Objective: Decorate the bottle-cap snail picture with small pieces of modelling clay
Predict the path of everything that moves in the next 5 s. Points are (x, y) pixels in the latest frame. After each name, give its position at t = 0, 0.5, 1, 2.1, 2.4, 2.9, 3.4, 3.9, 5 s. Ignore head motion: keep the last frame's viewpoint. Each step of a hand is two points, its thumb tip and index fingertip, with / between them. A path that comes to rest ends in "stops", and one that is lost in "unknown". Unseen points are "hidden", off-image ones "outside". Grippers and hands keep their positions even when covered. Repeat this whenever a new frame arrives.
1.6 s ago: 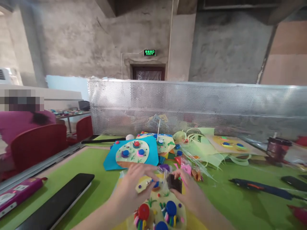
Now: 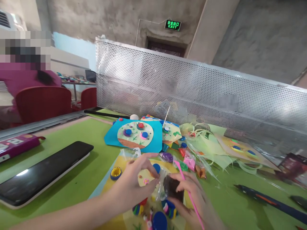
pink plastic sculpting tool: (189, 194) (188, 193) (186, 195) (187, 199) (188, 200) (193, 181) (191, 175) (193, 176) (188, 182)
clear bag of black clay: (172, 187) (172, 188) (172, 191) (170, 193) (170, 193) (178, 176) (182, 178) (182, 179) (180, 181)
left hand: (154, 179)/(160, 163) (152, 181)/(160, 160) (153, 182)/(157, 159) (153, 178)/(155, 153) (155, 179)/(152, 149) (154, 162)/(146, 147) (158, 170)/(148, 144) (153, 163)/(147, 147) (163, 184)/(162, 157)
right hand: (175, 195)/(177, 193) (175, 195)/(176, 194) (173, 198)/(174, 197) (172, 202)/(174, 198) (170, 203)/(173, 197) (178, 182)/(181, 177) (179, 176)/(180, 169) (180, 175)/(181, 168) (171, 193)/(176, 180)

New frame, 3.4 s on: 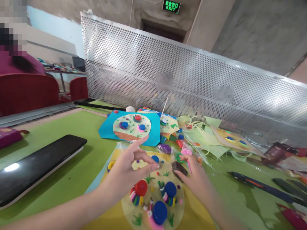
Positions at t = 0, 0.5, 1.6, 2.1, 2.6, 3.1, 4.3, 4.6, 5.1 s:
pink plastic sculpting tool: (189, 165) (190, 166) (187, 172) (182, 183) (184, 182) (190, 175) (189, 177) (191, 176) (190, 180)
left hand: (158, 163)/(146, 137) (152, 155)/(145, 140) (163, 176)/(162, 150) (169, 195)/(181, 170) (172, 211)/(191, 184) (173, 207)/(187, 179) (178, 215)/(183, 189) (177, 208)/(184, 187) (178, 209)/(186, 195)
right hand: (177, 166)/(178, 160) (178, 166)/(179, 159) (170, 183)/(175, 171) (165, 200)/(170, 180) (174, 194)/(173, 179) (174, 190)/(177, 175) (176, 193)/(176, 175) (176, 193)/(177, 174) (175, 198)/(177, 176)

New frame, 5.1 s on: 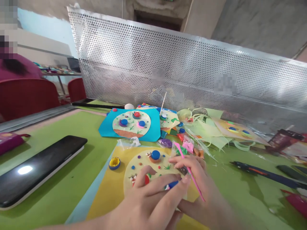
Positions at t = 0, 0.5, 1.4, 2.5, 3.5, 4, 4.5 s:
left hand: (177, 201)/(184, 187) (166, 198)/(172, 158) (175, 203)/(173, 157) (168, 179)/(162, 154) (168, 173)/(165, 156) (163, 171)/(164, 156) (164, 177)/(160, 158)
right hand: (175, 190)/(176, 169) (175, 189)/(178, 165) (173, 196)/(176, 168) unknown

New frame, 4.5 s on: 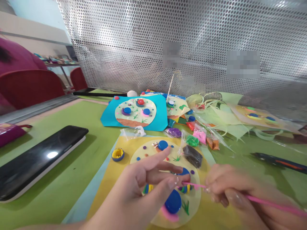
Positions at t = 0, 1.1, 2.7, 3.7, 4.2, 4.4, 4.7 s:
pink plastic sculpting tool: hidden (225, 182) (238, 184) (231, 192) (228, 188) (228, 194) (244, 199)
left hand: (175, 177)/(169, 150) (182, 178)/(167, 147) (186, 193)/(185, 178) unknown

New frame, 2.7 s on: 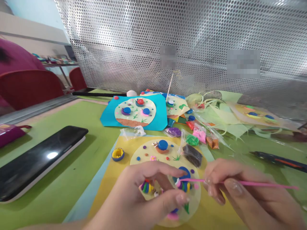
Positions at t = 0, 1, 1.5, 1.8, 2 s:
pink plastic sculpting tool: (237, 183) (230, 191) (227, 187) (228, 193) (243, 198)
right hand: (221, 179)/(212, 191) (212, 183)/(205, 197) (207, 182)/(201, 193) (207, 183)/(202, 200) (219, 188)/(210, 207)

